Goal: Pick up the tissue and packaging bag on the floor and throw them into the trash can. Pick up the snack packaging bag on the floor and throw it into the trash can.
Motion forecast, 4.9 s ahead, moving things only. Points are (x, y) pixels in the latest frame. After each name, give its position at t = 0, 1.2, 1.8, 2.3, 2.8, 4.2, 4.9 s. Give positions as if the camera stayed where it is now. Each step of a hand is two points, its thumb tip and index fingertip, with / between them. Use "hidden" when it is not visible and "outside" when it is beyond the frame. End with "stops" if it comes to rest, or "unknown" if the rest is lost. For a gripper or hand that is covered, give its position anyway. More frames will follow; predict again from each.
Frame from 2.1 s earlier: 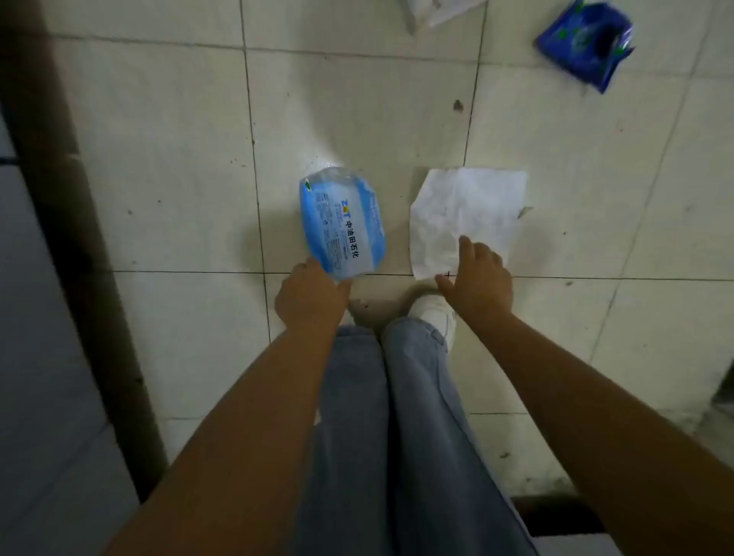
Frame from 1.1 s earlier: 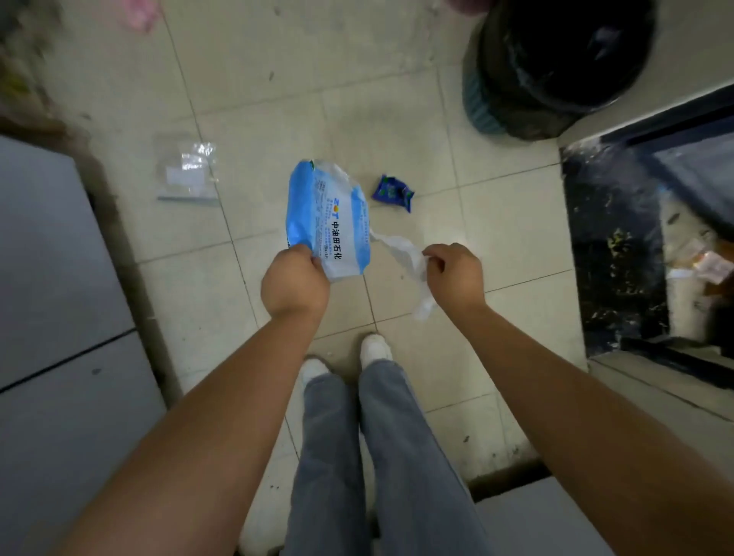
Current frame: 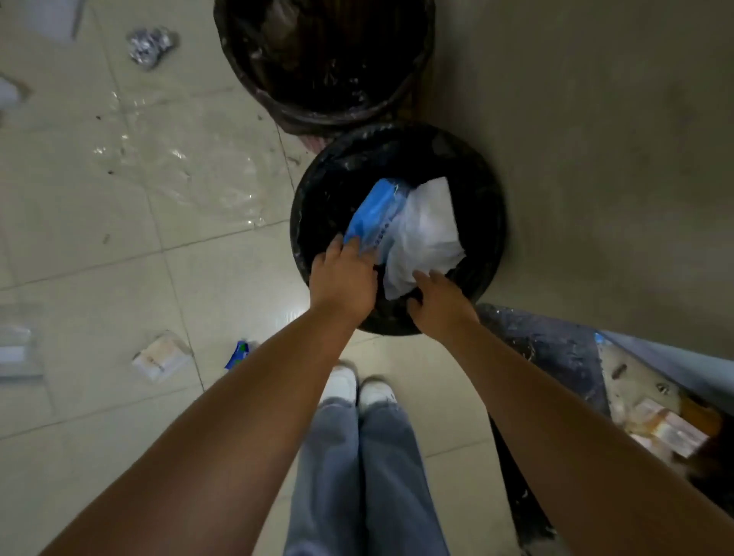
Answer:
white tissue: (424, 233) (396, 227) stops
white and beige snack wrapper: (162, 357) (162, 357) (181, 355) (190, 364) (197, 368) (430, 235) (430, 235)
dark blue snack bag: (239, 354) (239, 354) (244, 361) (218, 358) (212, 371) (384, 217) (107, 203)
left hand: (373, 268)/(368, 242) outside (135, 366)/(130, 359) (152, 378)/(137, 367) (137, 373)/(140, 371) (275, 245)/(261, 201) outside
right hand: (408, 299)/(413, 269) (122, 440)/(159, 419) (255, 378)/(247, 382) (225, 370)/(234, 366) (221, 381)/(242, 373) (385, 247)/(404, 243) outside

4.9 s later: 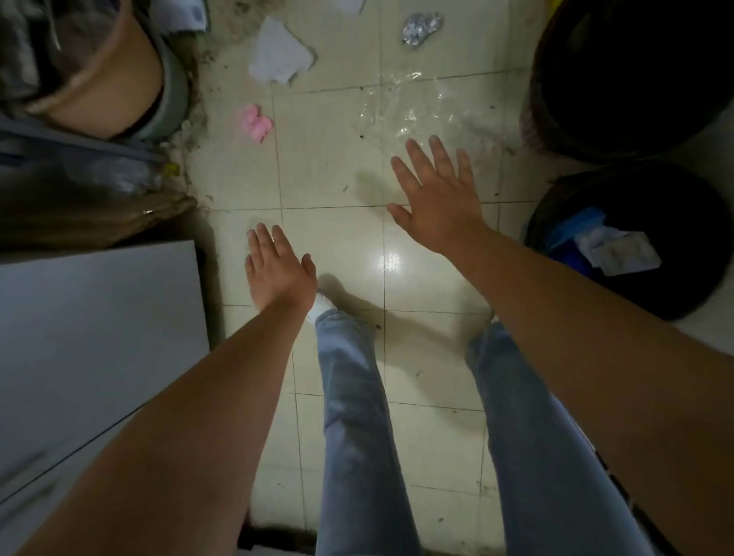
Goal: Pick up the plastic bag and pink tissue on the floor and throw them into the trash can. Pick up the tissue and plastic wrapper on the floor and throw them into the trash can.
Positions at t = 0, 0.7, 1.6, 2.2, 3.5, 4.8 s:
clear zip bag with white label: (269, 250) (269, 250) (254, 220) (235, 172) (648, 228) hidden
pink tissue: (256, 123) (256, 123) (253, 117) (323, 159) (610, 270) hidden
left hand: (302, 253)/(267, 221) (223, 246)/(207, 246) (245, 211)/(245, 209) (225, 165)/(231, 164) (568, 225)/(551, 217) (271, 66)/(266, 65)
right hand: (389, 202)/(395, 152) (250, 173)/(253, 151) (254, 128)/(259, 120) (309, 150)/(310, 153) (627, 280)/(634, 271) (350, 104)/(378, 94)

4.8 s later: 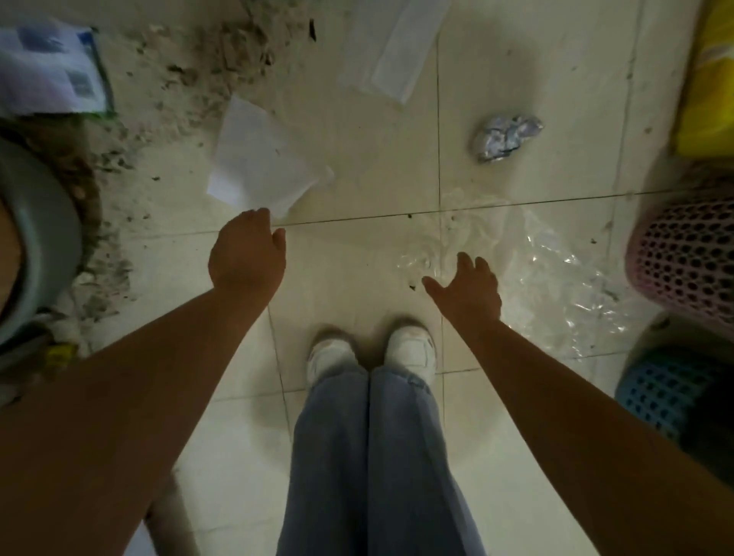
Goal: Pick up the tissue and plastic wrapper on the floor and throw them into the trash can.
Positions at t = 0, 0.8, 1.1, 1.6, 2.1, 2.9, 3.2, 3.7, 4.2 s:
white tissue sheet: (259, 161) (364, 190) (616, 201) outside outside outside outside outside hidden
large clear plastic wrapper: (539, 275) (477, 263) (690, 410) outside outside (713, 446) outside outside outside
left hand: (276, 227)/(258, 214) (348, 223)/(343, 221) (596, 259)/(567, 255) outside outside outside outside outside outside
right hand: (424, 278)/(462, 250) (477, 266)/(472, 259) outside/(718, 315) outside outside (701, 444)/(703, 426) outside outside outside

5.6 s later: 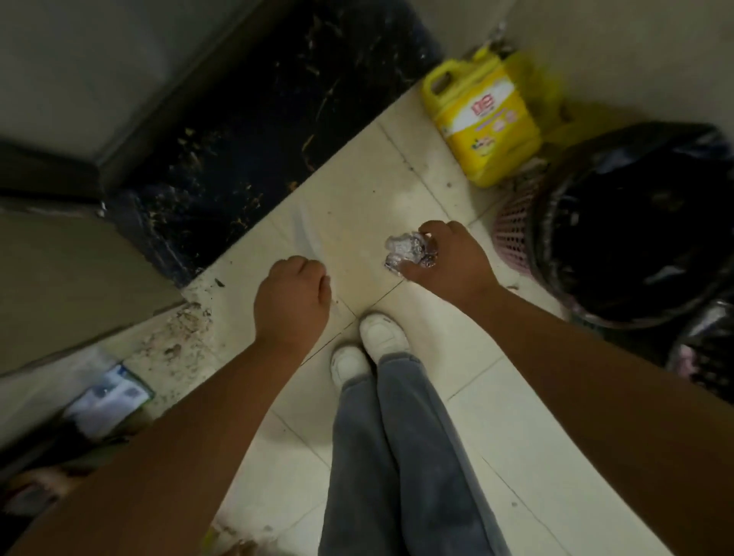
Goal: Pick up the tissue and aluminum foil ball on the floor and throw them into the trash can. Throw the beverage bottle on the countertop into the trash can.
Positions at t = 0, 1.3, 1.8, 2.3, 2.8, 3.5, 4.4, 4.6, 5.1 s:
folded white tissue: (305, 233) (676, 344) stops
aluminum foil ball: (408, 252) outside (717, 381) stops
left hand: (318, 287)/(315, 291) outside outside unknown
right hand: (396, 264)/(417, 229) outside outside unknown

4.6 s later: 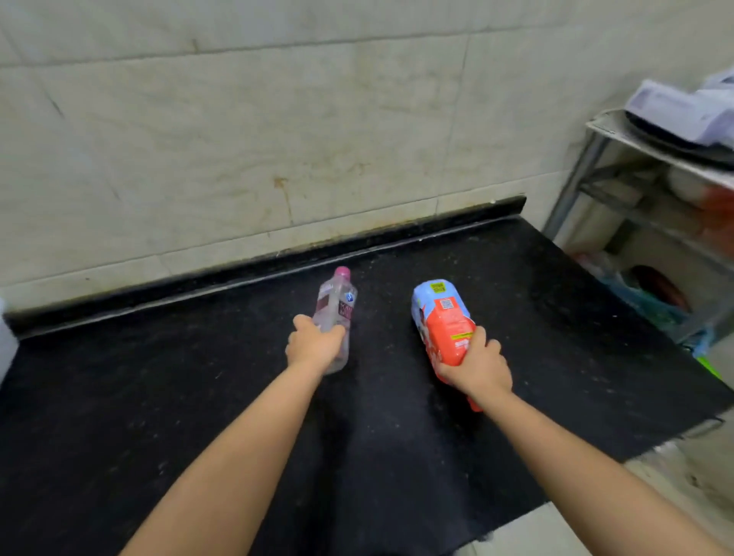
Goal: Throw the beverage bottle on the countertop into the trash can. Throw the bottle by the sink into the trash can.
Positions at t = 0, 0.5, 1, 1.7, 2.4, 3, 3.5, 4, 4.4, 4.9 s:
clear bottle with pink cap: (335, 318) (640, 289) hidden hidden outside hidden hidden hidden hidden hidden
red and blue beverage bottle: (445, 332) (727, 361) hidden hidden outside stops
left hand: (338, 328)/(310, 328) (598, 329)/(609, 311) unknown
right hand: (436, 363)/(479, 334) (725, 399)/outside unknown

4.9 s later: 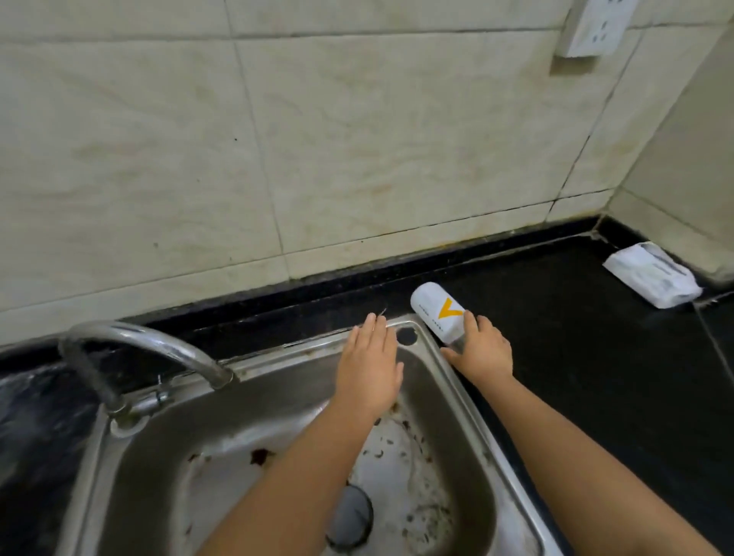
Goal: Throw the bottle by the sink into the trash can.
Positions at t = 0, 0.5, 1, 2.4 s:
white bottle with orange V: (442, 313) (594, 354) hidden hidden
left hand: (400, 350)/(390, 311) (562, 326)/(550, 287) unknown
right hand: (442, 348)/(468, 312) (598, 448)/(630, 383) unknown

